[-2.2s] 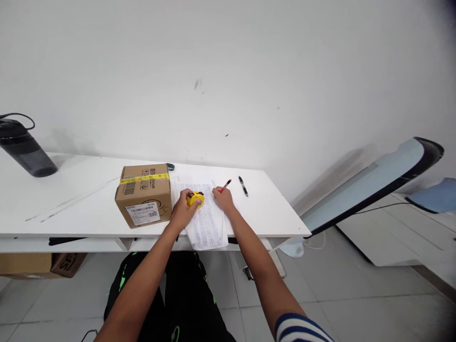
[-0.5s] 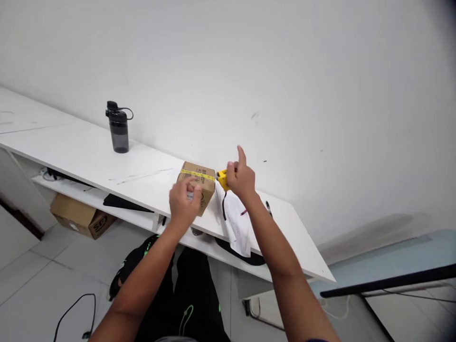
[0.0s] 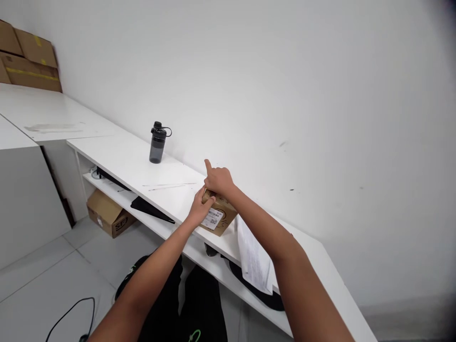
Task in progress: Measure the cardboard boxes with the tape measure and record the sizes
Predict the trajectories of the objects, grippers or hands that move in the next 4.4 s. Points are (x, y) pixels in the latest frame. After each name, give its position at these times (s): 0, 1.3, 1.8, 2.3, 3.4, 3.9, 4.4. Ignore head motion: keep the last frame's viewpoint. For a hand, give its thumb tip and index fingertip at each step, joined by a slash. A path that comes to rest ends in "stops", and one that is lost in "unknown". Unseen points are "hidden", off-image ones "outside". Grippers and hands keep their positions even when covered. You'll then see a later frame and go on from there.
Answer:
small cardboard box with yellow tape: (217, 213) hidden (232, 214) (235, 211) (236, 217) (238, 210) (238, 209)
yellow tape measure: hidden (239, 191) (226, 193) (246, 201) hidden (264, 209) (256, 200)
right hand: (209, 178)/(206, 161) (216, 176)/(216, 171) (226, 178)/(225, 168) (248, 192)/(248, 182) (232, 184)/(230, 176) (268, 202)/(268, 194) (259, 191)/(258, 182)

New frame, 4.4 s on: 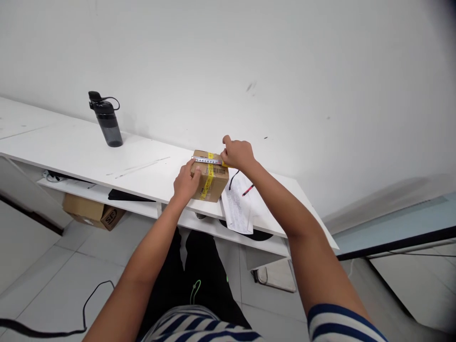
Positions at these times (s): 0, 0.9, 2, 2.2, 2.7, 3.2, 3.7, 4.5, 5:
small cardboard box with yellow tape: (209, 176) (202, 175) (189, 183) (190, 179) (191, 174) (189, 174) (184, 172) (193, 178) (174, 165)
yellow tape measure: (224, 161) (217, 154) (182, 163) (177, 164) (210, 165) (210, 164) (204, 159) (189, 157) (213, 173)
left hand: (197, 168)/(195, 159) (182, 166)/(182, 159) (175, 171)/(166, 158) (175, 171)/(167, 160) (174, 168)/(169, 159) (172, 167)/(167, 158) (166, 166)/(161, 158) (176, 170)/(172, 161) (147, 163)/(155, 167)
right hand: (224, 152)/(224, 143) (216, 139)/(220, 130) (163, 152)/(162, 144) (174, 153)/(173, 146) (209, 157)/(209, 150) (210, 155)/(208, 146) (202, 149)/(198, 140) (187, 143)/(190, 134) (214, 158)/(217, 157)

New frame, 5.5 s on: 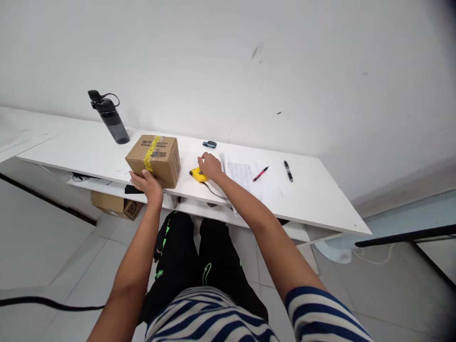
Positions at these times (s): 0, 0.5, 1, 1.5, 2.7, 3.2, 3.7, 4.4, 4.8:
yellow tape measure: (199, 175) (200, 171) (200, 171) (200, 171) (200, 171) (200, 171) (200, 171) (204, 170) (208, 176)
red pen: (261, 174) (259, 173) (274, 172) (274, 168) (274, 170) (275, 170) (275, 169) (248, 164) (248, 164)
left hand: (148, 171)/(131, 172) (241, 190)/(242, 185) (246, 184)/(245, 181) stops
right hand: (200, 157)/(201, 156) (265, 170)/(259, 167) (265, 164)/(266, 168) (261, 165)/(262, 175) (262, 168)/(265, 177) (263, 167)/(263, 176) (263, 169)/(265, 177) (267, 170)/(275, 158) (261, 162)/(262, 157)

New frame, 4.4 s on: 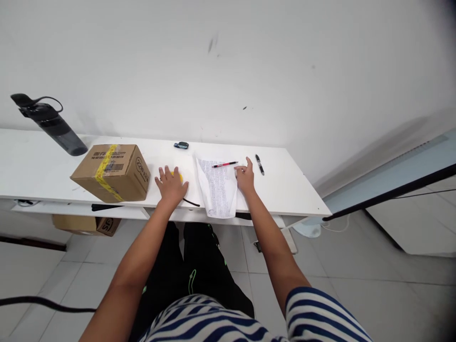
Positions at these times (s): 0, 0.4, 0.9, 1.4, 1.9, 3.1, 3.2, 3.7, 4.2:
small cardboard box with yellow tape: (112, 173) (112, 173) (112, 173) (134, 189) (134, 191) (137, 188) (138, 187) (139, 193) (137, 192)
yellow tape measure: (177, 178) (182, 184) (157, 164) (116, 155) (122, 160) (104, 159) (111, 152) (129, 156) (144, 169)
left hand: (187, 182)/(177, 169) (186, 190)/(181, 171) (107, 177)/(64, 159) (115, 177)/(113, 176) (114, 178)/(109, 173) unknown
right hand: (239, 170)/(245, 157) (231, 165)/(232, 159) (146, 170)/(159, 151) (95, 160)/(104, 144) (112, 170)/(109, 154) (85, 163)/(83, 129) (90, 155)/(94, 122) (111, 159)/(113, 130) (126, 173)/(128, 162)

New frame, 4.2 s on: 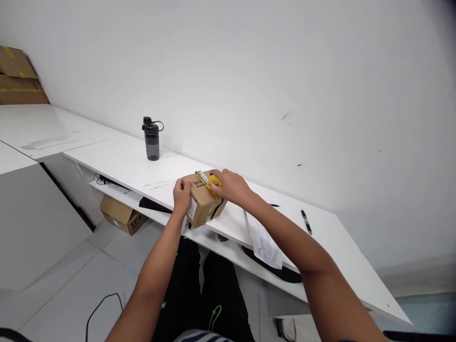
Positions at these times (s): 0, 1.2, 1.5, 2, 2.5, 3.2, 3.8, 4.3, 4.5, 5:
small cardboard box with yellow tape: (202, 199) (204, 197) (205, 196) (208, 201) (208, 198) (208, 198) (208, 198) (208, 198) (212, 200) (214, 195)
yellow tape measure: (213, 183) (212, 165) (203, 175) (199, 176) (239, 189) (240, 193) (240, 193) (240, 190) (223, 182) (226, 181)
right hand: (211, 182)/(210, 174) (211, 160)/(219, 145) (202, 173)/(210, 158) (198, 179)/(192, 168) (237, 193)/(230, 183) (238, 197)/(233, 185) (238, 196)/(232, 185) (238, 194)/(232, 182) (222, 187)/(217, 173) (223, 186)/(226, 166)

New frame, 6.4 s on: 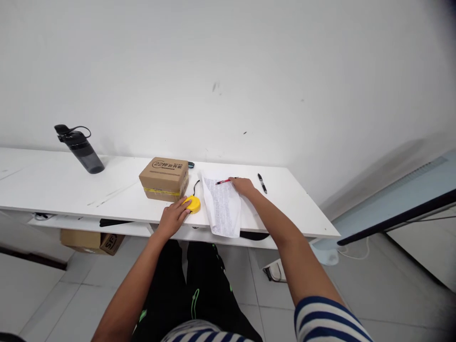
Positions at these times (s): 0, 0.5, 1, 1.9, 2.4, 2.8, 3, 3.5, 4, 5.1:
red pen: (226, 181) (231, 169) (246, 189) (243, 191) (244, 190) (244, 189) (245, 190) (244, 190) (245, 190) (223, 187)
left hand: (188, 210)/(191, 201) (221, 214)/(224, 207) (222, 219)/(224, 212) (223, 219)/(225, 213) (223, 218)/(225, 213) (223, 218)/(225, 212) (223, 218)/(225, 212) (221, 219)/(224, 213) (222, 219)/(224, 214) (189, 214)/(187, 205)
right hand: (230, 184)/(228, 182) (232, 176)/(232, 176) (236, 184)/(234, 194) stops

